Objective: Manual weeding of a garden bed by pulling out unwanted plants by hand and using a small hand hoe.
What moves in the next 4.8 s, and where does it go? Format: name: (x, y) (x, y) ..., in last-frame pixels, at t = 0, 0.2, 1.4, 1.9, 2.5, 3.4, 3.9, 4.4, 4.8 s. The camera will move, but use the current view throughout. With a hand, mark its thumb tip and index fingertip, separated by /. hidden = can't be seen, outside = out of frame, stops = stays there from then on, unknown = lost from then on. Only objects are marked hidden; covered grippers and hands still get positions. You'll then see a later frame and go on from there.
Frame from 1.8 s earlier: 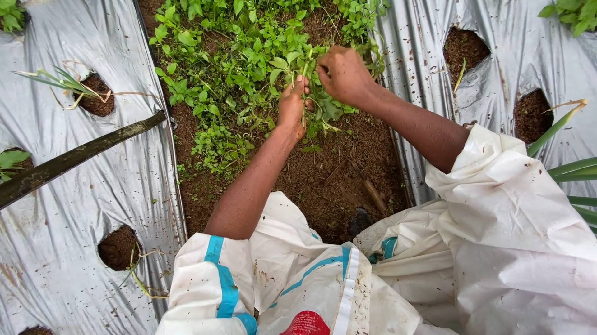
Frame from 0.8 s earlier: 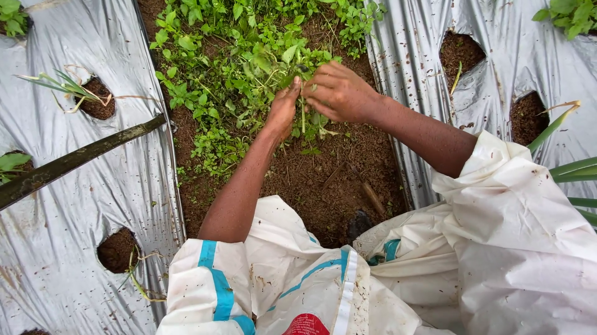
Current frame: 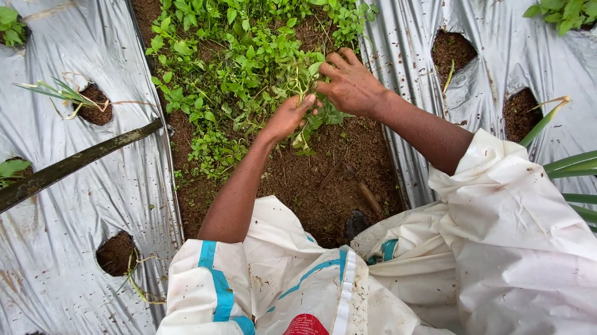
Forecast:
bunch of leafy green weeds: (303, 86) (303, 88) (310, 76) (281, 75) (291, 81) (282, 90) (250, 92) (263, 99) (272, 105)
small weed sprigs with roots: hidden hidden hidden hidden hidden hidden hidden (345, 117) (365, 120)
left hand: (311, 97)/(320, 105) (313, 99)/(316, 110) (284, 78)/(293, 87) (279, 71)/(293, 79) (286, 90)/(290, 83) (283, 105)/(290, 80) (263, 91)/(255, 109) (272, 103)/(265, 119) (280, 110)/(270, 120)
right hand: (323, 96)/(322, 88) (319, 102)/(321, 92) (355, 37)/(348, 45) (295, 103)/(294, 105) (294, 109)/(300, 91) (295, 85)/(305, 74) (358, 52)/(359, 54) (335, 126)/(341, 122) (341, 117)/(342, 121)

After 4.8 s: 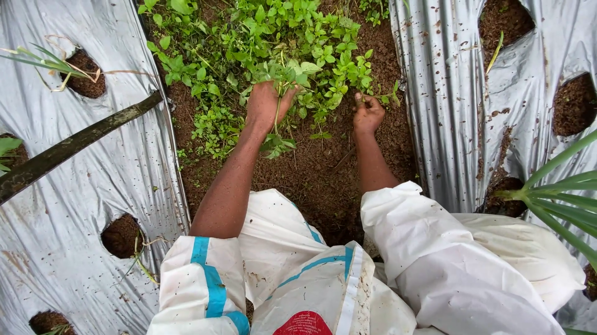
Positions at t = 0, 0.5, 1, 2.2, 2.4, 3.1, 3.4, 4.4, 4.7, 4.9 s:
bunch of leafy green weeds: (282, 78) (287, 79) (289, 80) (295, 76) (294, 82) (297, 81) (294, 77) (297, 83) stops
small weed sprigs with roots: (384, 97) (393, 71) (405, 59) (376, 75) (373, 65) (386, 70) (379, 68) (419, 53) (383, 20) (355, 62)
left hand: (291, 85)/(279, 96) (297, 90)/(285, 101) (301, 90)/(288, 100) (303, 94)/(291, 100) (302, 93)/(292, 101) (304, 93)/(295, 100) (304, 94)/(294, 101) (309, 93)/(293, 107) (309, 94)/(292, 109) (306, 93)/(293, 104)
right hand: (358, 92)/(359, 97) (374, 88)/(381, 86) (389, 75)/(387, 82) (371, 102)/(371, 101) (356, 83)/(365, 77) (369, 81)/(379, 93) (368, 83)/(376, 89) (405, 49)/(403, 51) (374, 38)/(387, 37) (362, 75)/(367, 59)

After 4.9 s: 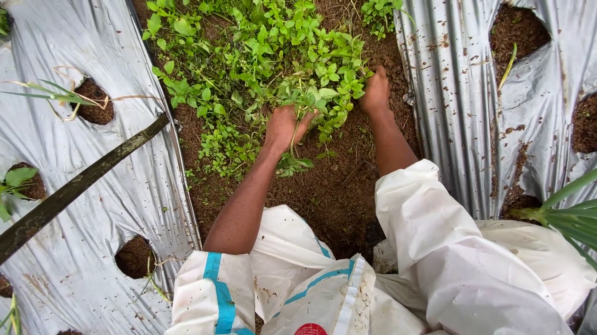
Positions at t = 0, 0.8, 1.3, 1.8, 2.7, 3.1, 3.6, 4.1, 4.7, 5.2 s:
bunch of leafy green weeds: (300, 99) (282, 83) (284, 89) (254, 83) (264, 81) stops
handful of green weeds with roots: hidden hidden hidden hidden (365, 121) (397, 102) (341, 108) (344, 101) (349, 94) (368, 95)
left hand: (309, 111)/(297, 121) (292, 92)/(288, 100) (317, 108)/(297, 91) (276, 94)/(258, 92) (283, 90)/(270, 85) (279, 88)/(267, 83) (284, 87)/(264, 82) (282, 91)/(263, 88) (287, 91)/(268, 88) (289, 89)/(266, 86)
right hand: (367, 87)/(372, 72) (344, 97)/(346, 88) (301, 131)/(310, 94) (353, 123)/(352, 118) (348, 118)/(350, 116) (384, 90)/(384, 87) (334, 119)/(341, 113) (337, 113)/(341, 118) (345, 108)/(361, 95) (353, 102)/(370, 100)

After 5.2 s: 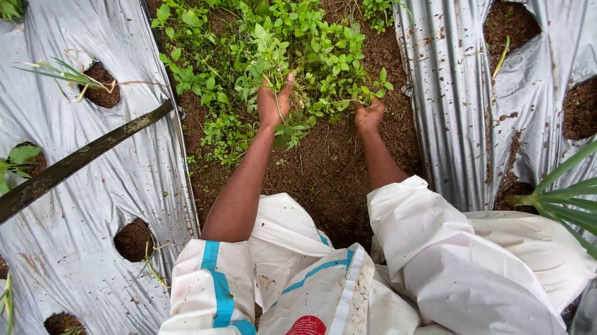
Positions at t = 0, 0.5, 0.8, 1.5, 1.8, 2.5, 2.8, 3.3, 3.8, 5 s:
handful of green weeds with roots: (369, 93) (368, 108) (380, 94) (346, 95) (356, 95) (348, 101) (421, 110) (339, 103) (396, 108) (408, 94)
left hand: (295, 78)/(272, 77) (292, 80)/(271, 78) (293, 84)/(275, 80) (291, 84)/(269, 82) (292, 87)/(272, 84) (293, 85)/(274, 84) (298, 85)/(276, 84) (288, 88)/(267, 86) (286, 86)/(267, 86) (294, 83)/(271, 81)
right hand: (355, 100)/(371, 98) (358, 107)/(366, 104) (365, 94)/(378, 101) (347, 108)/(358, 93) (356, 93)/(362, 94) (350, 103)/(352, 99) (403, 104)/(400, 103) (335, 113)/(335, 107) (377, 109)/(388, 116) (380, 89)/(385, 88)

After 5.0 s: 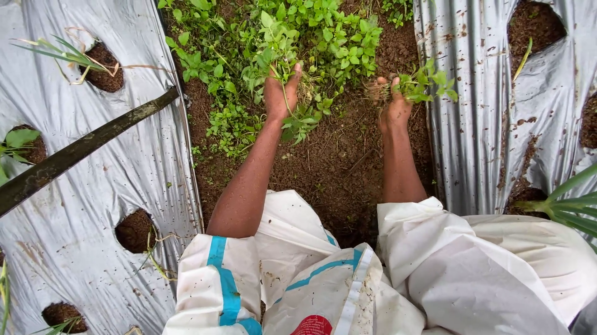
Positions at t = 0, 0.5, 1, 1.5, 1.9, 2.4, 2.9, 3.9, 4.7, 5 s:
bunch of leafy green weeds: (278, 56) (265, 58) (268, 54) (272, 53) (269, 56) (265, 61) (264, 58) (256, 54) (254, 47) (259, 53)
handful of green weeds with roots: (416, 86) (341, 92) (346, 82) (431, 89) (337, 106) (321, 87) (346, 89) (324, 104) (310, 104) (316, 114)
left hand: (300, 67)/(275, 65) (290, 71)/(260, 64) (291, 70)/(263, 62) (296, 66)/(267, 58) (293, 68)/(265, 61) (288, 73)/(259, 67) (288, 67)/(260, 63) (277, 65)/(257, 63) (278, 61)/(249, 58) (281, 64)/(256, 63)
right hand: (388, 79)/(392, 78) (341, 106)/(344, 99) (340, 103)/(345, 101) (408, 91)/(414, 105) (339, 112)/(345, 113) (333, 101)/(329, 91) (337, 106)/(343, 101) (322, 121)/(325, 108) (308, 126)/(311, 114) (315, 132)/(325, 117)

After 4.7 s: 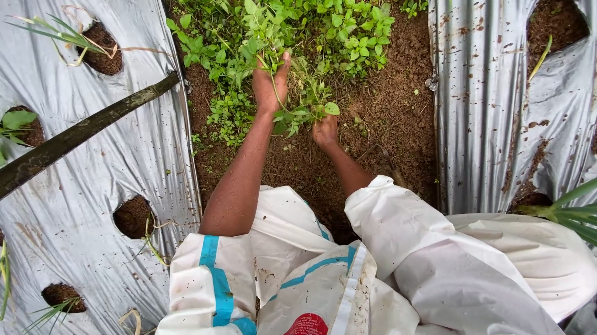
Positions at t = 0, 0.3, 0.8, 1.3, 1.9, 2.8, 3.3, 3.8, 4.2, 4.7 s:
bunch of leafy green weeds: (266, 45) (271, 51) (282, 37) (289, 59) (267, 54) (254, 60) (261, 70) (265, 43) (266, 41) (245, 19)
handful of green weeds with roots: (319, 102) (325, 113) (357, 93) (379, 88) hidden hidden hidden hidden hidden hidden
left hand: (290, 61)/(259, 56) (293, 64)/(267, 61) (301, 58)/(289, 59) (311, 74)/(293, 65) (289, 68)/(273, 79) (273, 68)/(266, 87) (276, 88)/(263, 96) (277, 59)/(263, 73) (301, 49)/(282, 60) (274, 33)/(233, 29)
right hand: (317, 125)/(320, 113) (323, 132)/(334, 116) (371, 107)/(357, 94) (368, 101)/(371, 121) (308, 97)/(303, 72) (341, 79)/(337, 80) (342, 85)/(351, 83) (303, 40)/(300, 36) (293, 57)/(289, 56) (341, 104)/(345, 101)

